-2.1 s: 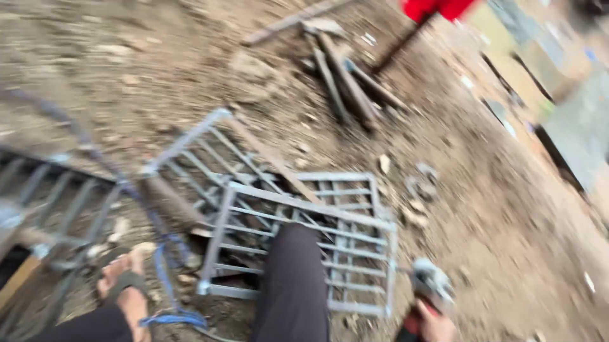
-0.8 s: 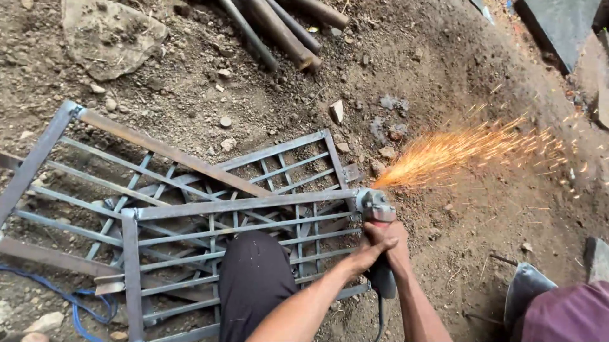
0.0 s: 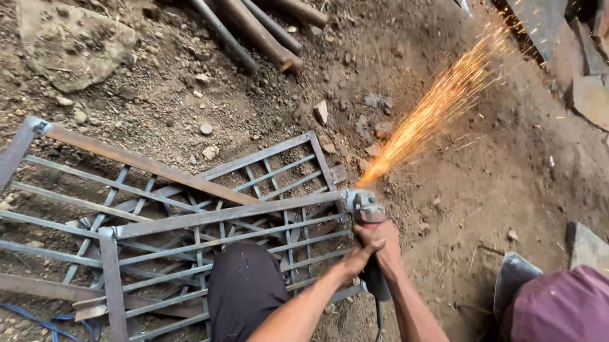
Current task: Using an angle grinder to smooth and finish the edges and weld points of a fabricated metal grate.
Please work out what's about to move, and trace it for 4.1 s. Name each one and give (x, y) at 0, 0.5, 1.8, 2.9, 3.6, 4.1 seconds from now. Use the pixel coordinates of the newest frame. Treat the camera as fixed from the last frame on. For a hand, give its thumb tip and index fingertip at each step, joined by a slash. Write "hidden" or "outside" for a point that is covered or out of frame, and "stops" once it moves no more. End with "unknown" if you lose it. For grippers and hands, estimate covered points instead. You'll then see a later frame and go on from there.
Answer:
angle grinder: (371, 234) (370, 227) (371, 224) (369, 223) (383, 273) (377, 323)
left hand: (383, 239)/(367, 223) (380, 239)/(368, 223) (378, 235)/(370, 218) (375, 232)/(371, 220) (398, 283)/(380, 264) (398, 341)/(384, 317)
right hand: (357, 225)/(369, 224) (356, 223)/(369, 220) (355, 221)/(375, 218) (356, 221)/(370, 219) (370, 266)/(381, 262) (364, 315)/(377, 316)

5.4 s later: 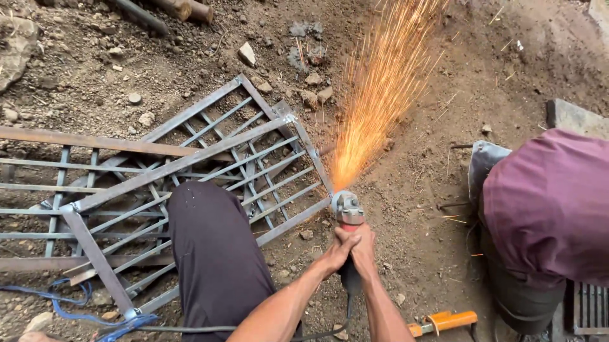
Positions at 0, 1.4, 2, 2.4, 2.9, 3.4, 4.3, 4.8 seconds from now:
angle grinder: (350, 234) (347, 231) (349, 228) (350, 225) (351, 219) (349, 221) (349, 224) (351, 214)
left hand: (358, 236)/(352, 226) (354, 233)/(348, 221) (354, 233)/(350, 223) (354, 231)/(348, 221) (354, 225)/(351, 217) (352, 223)/(348, 216) stops
right hand: (338, 229)/(344, 232) (334, 226)/(342, 229) (337, 226)/(346, 227) (337, 224)/(348, 222) (336, 219)/(348, 215) stops

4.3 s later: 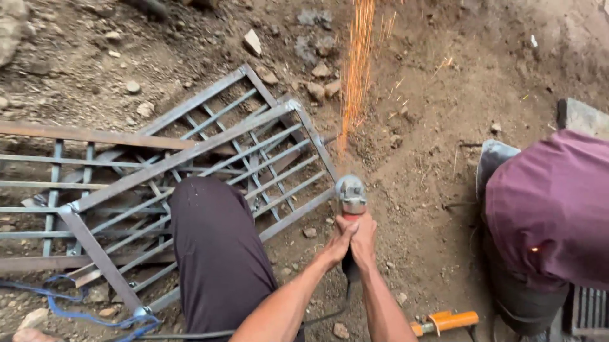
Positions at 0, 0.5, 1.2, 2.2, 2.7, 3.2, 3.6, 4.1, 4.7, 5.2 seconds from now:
angle grinder: (351, 219) (353, 210) (349, 210) (206, 228) (95, 253) (104, 240) (104, 235) (90, 237) (95, 227) (93, 227)
left hand: (356, 221)/(351, 208) (359, 220)/(352, 207) (352, 214)/(349, 204) (180, 310)/(191, 242) (54, 288)/(92, 258) (52, 265)/(92, 250) (60, 261)/(97, 244) (36, 265)/(83, 244) (50, 251)/(90, 236) (24, 258)/(73, 240)
right hand: (340, 212)/(351, 211) (340, 211)/(352, 209) (337, 208)/(349, 203) (205, 217)/(231, 192) (104, 255)/(130, 234) (112, 236)/(138, 221) (117, 236)/(140, 220) (102, 239)/(122, 217) (108, 230)/(131, 214) (122, 233)/(144, 218)

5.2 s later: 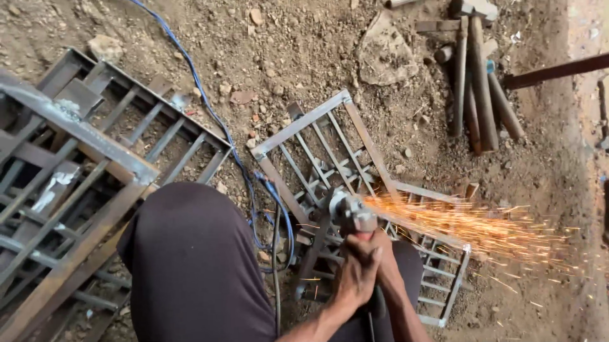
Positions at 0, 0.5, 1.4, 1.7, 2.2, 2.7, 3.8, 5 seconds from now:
angle grinder: (362, 237) (363, 246) (373, 257) (365, 255) (366, 325) outside outside outside
left hand: (378, 248)/(355, 237) (377, 260)/(353, 246) (388, 268)/(369, 254) (374, 270)/(357, 247) outside/(368, 313) outside outside outside
right hand: (348, 247)/(359, 247) (363, 254)/(375, 254) (353, 243)/(368, 245) (351, 246)/(364, 251) (349, 313)/(368, 304) outside outside outside

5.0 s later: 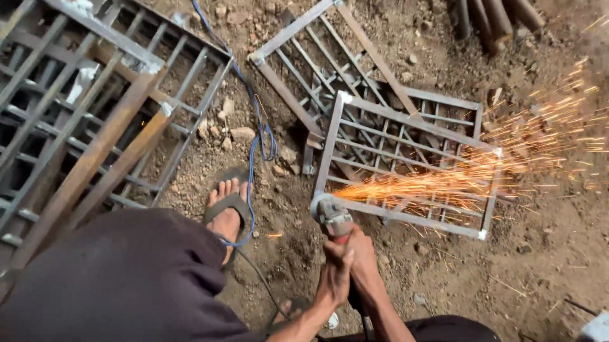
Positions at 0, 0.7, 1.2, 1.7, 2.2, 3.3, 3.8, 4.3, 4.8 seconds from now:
left hand: (349, 258)/(347, 253) (354, 262)/(347, 252) (355, 259)/(347, 250) (357, 259)/(343, 244) (355, 261)/(351, 241) (356, 260)/(351, 246) (353, 258)/(347, 242) stops

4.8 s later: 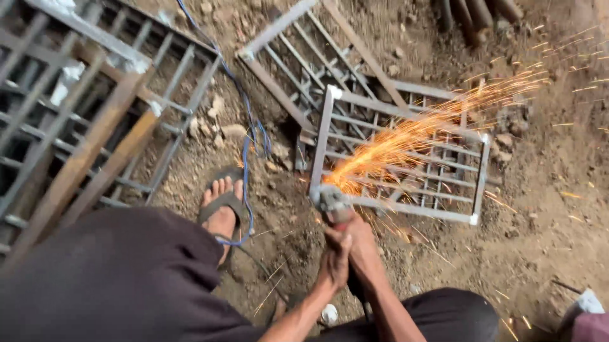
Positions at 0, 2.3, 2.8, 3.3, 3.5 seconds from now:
angle grinder: (341, 228) hidden hidden (401, 272) (386, 265)
rectangular welded metal grate: (401, 156) (432, 218) hidden hidden hidden
left hand: (347, 241)/(345, 231) (393, 148)/(374, 150) outside (80, 267)/(91, 206) (397, 294)/(357, 243)

